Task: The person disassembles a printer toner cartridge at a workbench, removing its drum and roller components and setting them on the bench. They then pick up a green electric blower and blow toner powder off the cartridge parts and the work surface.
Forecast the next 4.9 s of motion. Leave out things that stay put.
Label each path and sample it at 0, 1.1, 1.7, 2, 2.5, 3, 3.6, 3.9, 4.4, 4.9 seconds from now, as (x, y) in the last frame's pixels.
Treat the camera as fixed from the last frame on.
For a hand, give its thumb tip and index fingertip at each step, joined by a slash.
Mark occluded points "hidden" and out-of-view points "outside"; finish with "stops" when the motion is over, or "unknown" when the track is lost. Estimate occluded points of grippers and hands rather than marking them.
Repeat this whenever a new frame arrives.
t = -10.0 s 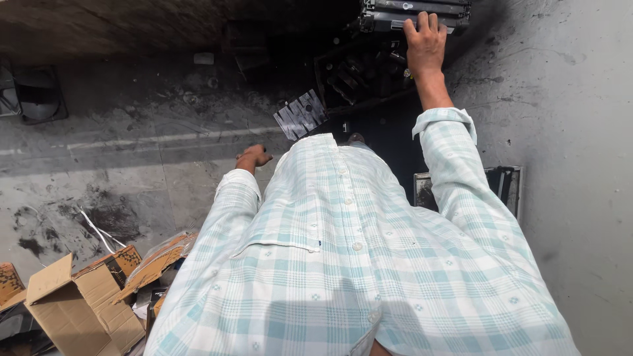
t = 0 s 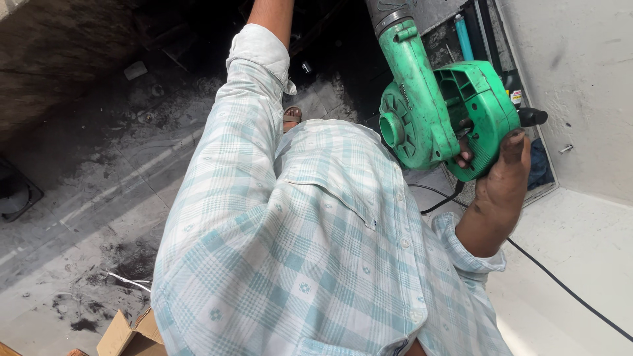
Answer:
black toner cartridge: hidden hidden hidden hidden (411, 75) (408, 73) (423, 71) stops
green electric blower: (440, 111) (451, 114) (416, 121) (446, 160) (517, 248) (511, 240) (512, 210) (498, 195) (505, 207) (486, 223)
long metal cartridge blade: hidden hidden hidden hidden (434, 119) (434, 119) (443, 128) (452, 125) (485, 131) (499, 146)
right hand: (524, 136)/(486, 120) (547, 149)/(498, 125) (496, 163)/(453, 133) (476, 221)/(497, 209) (486, 291)/(534, 329) (521, 321)/(542, 296) (539, 279)/(532, 241) (535, 261)/(523, 223) (541, 271)/(530, 233) (513, 289)/(507, 254)

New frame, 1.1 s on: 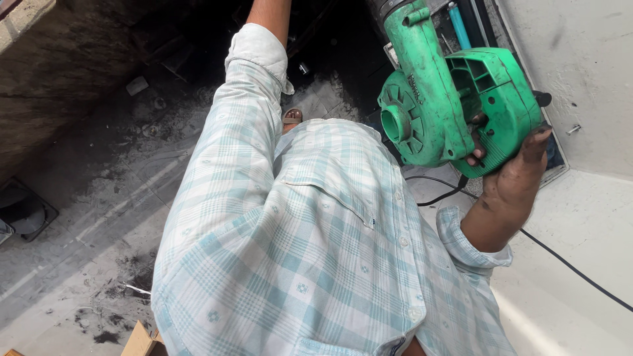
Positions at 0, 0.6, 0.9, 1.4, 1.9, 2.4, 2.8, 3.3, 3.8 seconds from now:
black toner cartridge: hidden hidden hidden (407, 68) (404, 66) (420, 62) stops
green electric blower: (450, 104) (415, 114) (449, 151) (530, 235) (524, 227) (522, 196) (506, 182) (515, 193) (497, 212)
long metal cartridge blade: hidden hidden hidden (434, 110) (434, 110) (445, 119) (454, 115) (488, 118) (503, 132)
right hand: (551, 133)/(499, 111) (499, 151)/(454, 123) (484, 210)/(506, 197) (500, 281)/(554, 317) (539, 310)/(560, 282) (555, 266)/(546, 227) (550, 247)/(535, 209) (556, 257)/(543, 219) (528, 277)/(520, 242)

